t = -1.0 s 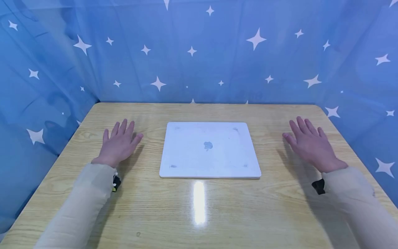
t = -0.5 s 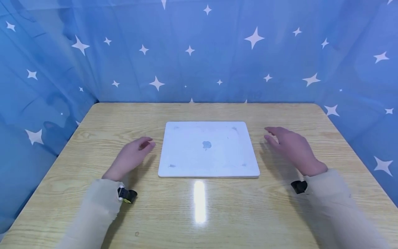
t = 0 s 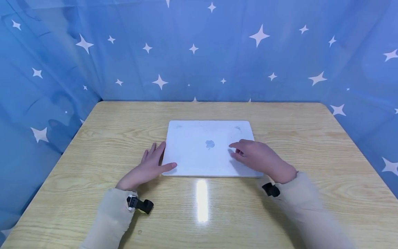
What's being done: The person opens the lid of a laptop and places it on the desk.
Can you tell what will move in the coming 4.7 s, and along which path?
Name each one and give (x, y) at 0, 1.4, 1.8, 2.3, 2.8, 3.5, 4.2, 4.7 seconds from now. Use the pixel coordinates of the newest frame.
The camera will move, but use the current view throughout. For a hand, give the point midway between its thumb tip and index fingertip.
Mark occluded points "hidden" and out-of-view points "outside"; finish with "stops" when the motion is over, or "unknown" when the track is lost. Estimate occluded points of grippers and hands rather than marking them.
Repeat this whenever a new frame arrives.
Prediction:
right hand: (236, 153) (210, 171) (211, 169) (213, 169) (214, 167) (215, 162) (215, 157) (215, 150)

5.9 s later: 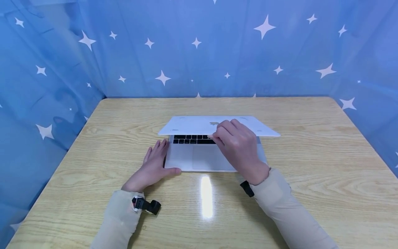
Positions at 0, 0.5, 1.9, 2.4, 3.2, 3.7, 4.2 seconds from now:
silver laptop: (215, 139) (214, 139) (212, 139) (212, 138) (211, 134) (211, 131) (211, 127)
right hand: (220, 136) (220, 133) (220, 120) (220, 113) (219, 102) (218, 93) (218, 84)

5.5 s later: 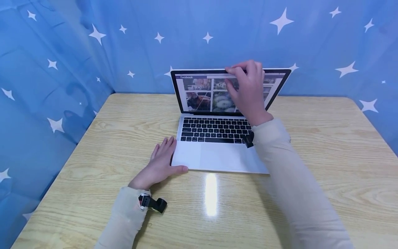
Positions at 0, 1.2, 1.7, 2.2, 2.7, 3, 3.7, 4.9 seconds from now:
right hand: (231, 72) (235, 69) (235, 67) (233, 64) (233, 63) (232, 64) (230, 68) (230, 71)

